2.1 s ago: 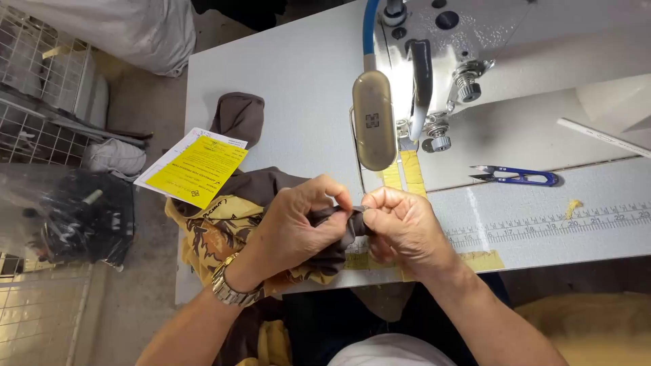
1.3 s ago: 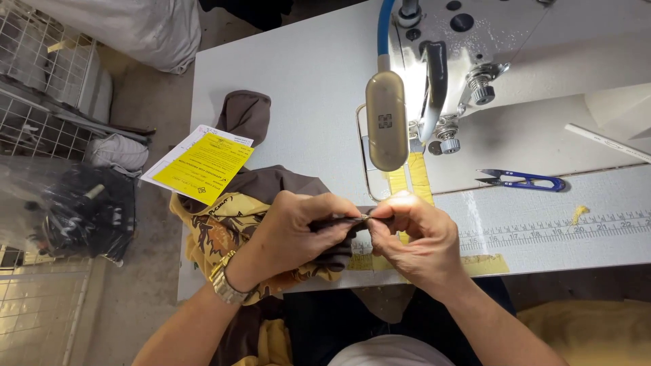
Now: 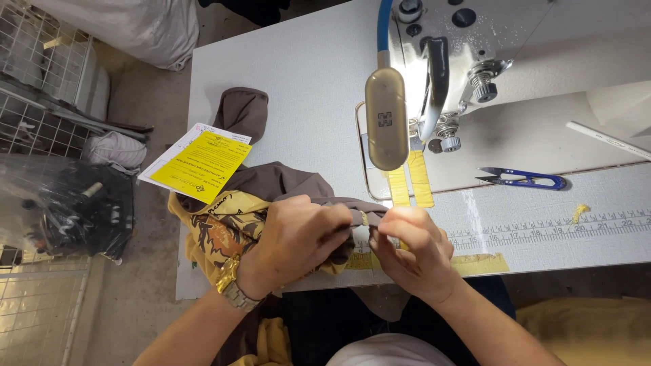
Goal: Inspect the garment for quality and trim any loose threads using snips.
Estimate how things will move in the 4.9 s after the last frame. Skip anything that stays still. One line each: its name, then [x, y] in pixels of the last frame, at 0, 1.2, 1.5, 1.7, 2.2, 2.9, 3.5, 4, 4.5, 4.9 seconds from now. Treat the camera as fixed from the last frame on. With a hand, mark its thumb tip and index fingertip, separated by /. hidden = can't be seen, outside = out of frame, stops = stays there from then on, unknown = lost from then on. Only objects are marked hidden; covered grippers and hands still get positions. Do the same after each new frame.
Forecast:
left hand: [351, 231]/[350, 218] [339, 207]/[344, 220] [333, 210]/[335, 226] [338, 223]/[341, 204] [344, 228]/[349, 229] [346, 230]/[350, 230] [346, 233]/[348, 231] [342, 243]/[353, 235] [350, 232]/[354, 232] [358, 223]/[364, 221]
right hand: [377, 229]/[377, 225] [365, 223]/[367, 213] [352, 228]/[350, 228] [353, 228]/[356, 232] [353, 221]/[351, 224] [360, 231]/[356, 222] [361, 231]/[363, 230] [367, 242]/[350, 204] [363, 233]/[369, 229] [380, 220]/[376, 213]

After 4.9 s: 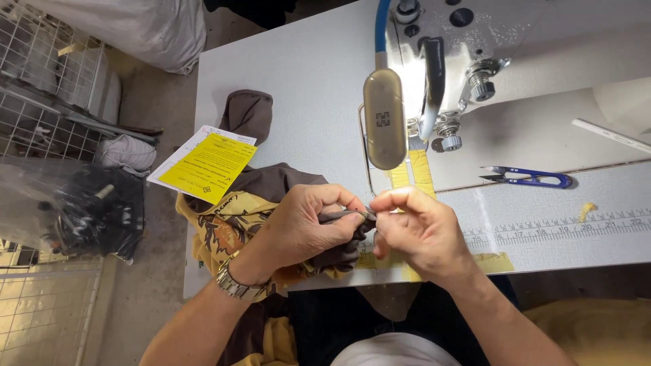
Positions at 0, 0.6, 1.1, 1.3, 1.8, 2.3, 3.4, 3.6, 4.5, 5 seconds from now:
brown and yellow printed T-shirt with paper tags: [262, 207] [265, 204] [272, 225] [274, 222] [251, 222] [244, 220] [261, 213] [274, 223] [254, 218] [256, 216]
left hand: [357, 221]/[363, 220] [368, 208]/[372, 206] [230, 214]/[243, 233] [230, 198]/[227, 198] [303, 236]/[290, 223] [266, 241]/[244, 232] [265, 203]/[272, 205] [247, 196]/[244, 194] [339, 233]/[340, 239] [346, 241]/[352, 232]
right hand: [379, 219]/[376, 212] [380, 215]/[380, 210] [419, 243]/[391, 258] [413, 254]/[394, 256] [381, 301]/[358, 301] [369, 316]/[350, 297] [389, 216]/[388, 204] [365, 243]/[361, 224] [360, 236]/[353, 233] [363, 241]/[358, 233]

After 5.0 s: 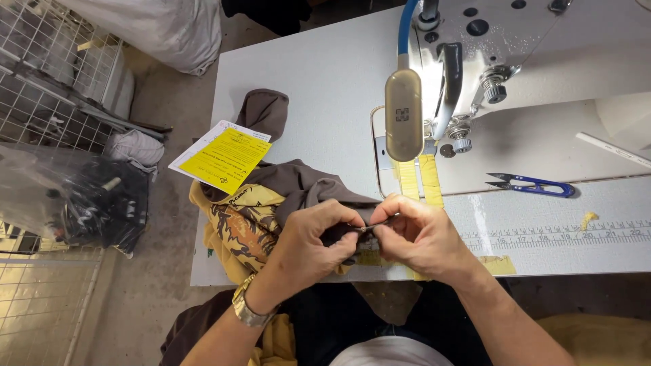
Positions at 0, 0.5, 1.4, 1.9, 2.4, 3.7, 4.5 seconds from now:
left hand: [359, 232]/[365, 224] [344, 248]/[353, 248] [348, 284]/[359, 273] [359, 275]/[371, 260] [365, 274]/[382, 259] [368, 255]/[368, 252] [368, 235]/[365, 243]
right hand: [375, 234]/[370, 226] [383, 240]/[381, 235] [393, 276]/[393, 272] [395, 266]/[398, 265] [396, 263]/[396, 257] [373, 238]/[376, 248] [376, 244]/[378, 240]

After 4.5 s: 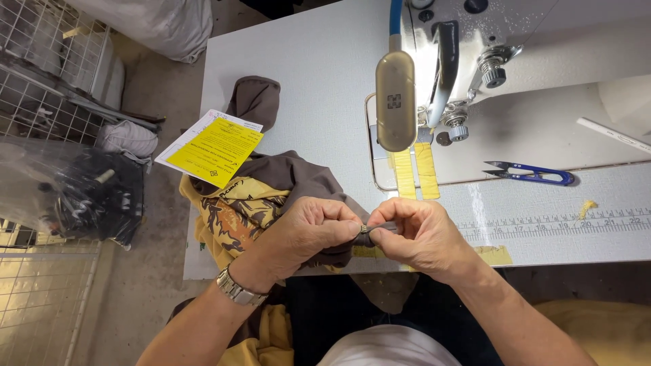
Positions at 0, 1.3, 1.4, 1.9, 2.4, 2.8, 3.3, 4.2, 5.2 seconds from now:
brown and yellow printed T-shirt with paper tags: [269, 199] [269, 201] [268, 202] [268, 201] [269, 198] [267, 188] [283, 191] [283, 214] [282, 192]
left hand: [361, 229]/[358, 236] [347, 227]/[351, 226] [341, 235]/[348, 230] [358, 238]/[358, 237] [360, 225]/[361, 225] [376, 204]/[379, 201] [369, 229]/[375, 228] [376, 289]/[384, 282] [394, 201]/[400, 198]
right hand: [370, 236]/[373, 232] [374, 224]/[373, 227] [373, 226]/[372, 227] [369, 238]/[368, 235] [371, 230]/[375, 230] [385, 206]/[399, 200] [391, 231]/[391, 232] [401, 279]/[404, 268] [431, 188]/[433, 194]

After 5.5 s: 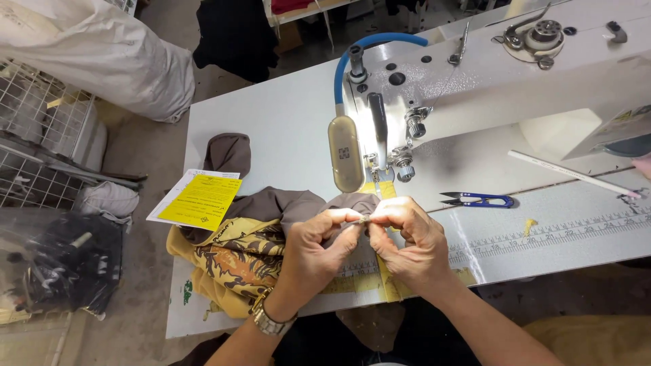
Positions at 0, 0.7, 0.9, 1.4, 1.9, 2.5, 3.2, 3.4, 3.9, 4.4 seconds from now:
left hand: [360, 231]/[363, 222] [356, 240]/[361, 226] [360, 244]/[363, 234] [360, 254]/[361, 240] [365, 261]/[362, 253] [349, 258]/[351, 252] [353, 257]/[349, 238] [350, 251]/[349, 241] [343, 237]/[346, 235] [351, 245]/[356, 247]
right hand: [374, 222]/[373, 220] [365, 239]/[368, 226] [370, 239]/[365, 232] [374, 250]/[370, 241] [372, 253]/[366, 252] [366, 248]/[365, 252] [360, 234]/[353, 237] [365, 237]/[358, 239] [352, 236]/[348, 226] [357, 238]/[352, 241]

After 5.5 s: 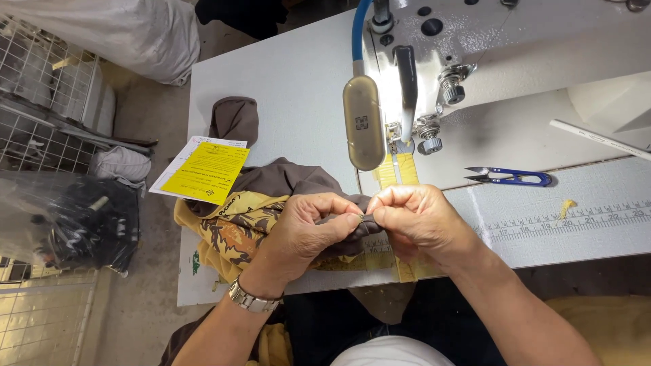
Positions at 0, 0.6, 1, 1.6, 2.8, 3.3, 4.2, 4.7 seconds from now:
brown and yellow printed T-shirt with paper tags: [259, 207] [251, 210] [247, 213] [271, 218] outside hidden outside hidden
left hand: [361, 222]/[363, 220] [360, 199]/[361, 196] [357, 214]/[355, 213] [310, 268]/[291, 234] outside unknown
right hand: [375, 219]/[370, 219] [372, 206]/[369, 205] [374, 221]/[366, 216] [413, 266]/[402, 269] [245, 353]/[187, 325] unknown

